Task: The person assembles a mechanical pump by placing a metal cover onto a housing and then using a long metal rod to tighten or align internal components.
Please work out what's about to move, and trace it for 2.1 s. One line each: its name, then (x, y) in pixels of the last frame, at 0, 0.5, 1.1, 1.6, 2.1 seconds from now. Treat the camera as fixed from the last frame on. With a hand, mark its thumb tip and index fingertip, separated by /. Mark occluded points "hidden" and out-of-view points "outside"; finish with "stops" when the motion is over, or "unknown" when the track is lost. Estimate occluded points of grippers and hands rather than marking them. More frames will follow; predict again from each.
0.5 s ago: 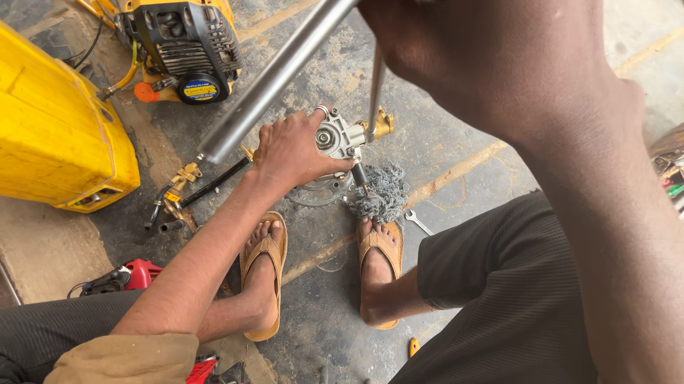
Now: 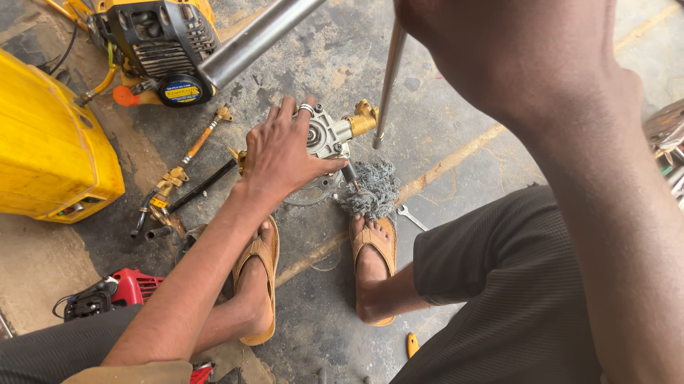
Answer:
metal T-handle socket wrench: (315, 43) (362, 25) (416, 18) (403, 20) (400, 13)
grey wad of cotton rag: (373, 189) (373, 189) (369, 179) (378, 210) (377, 212)
left hand: (346, 166)/(310, 93) (396, 239)/(399, 207) (362, 197)/(359, 184) (366, 194)/(359, 195) (364, 187)/(358, 204)

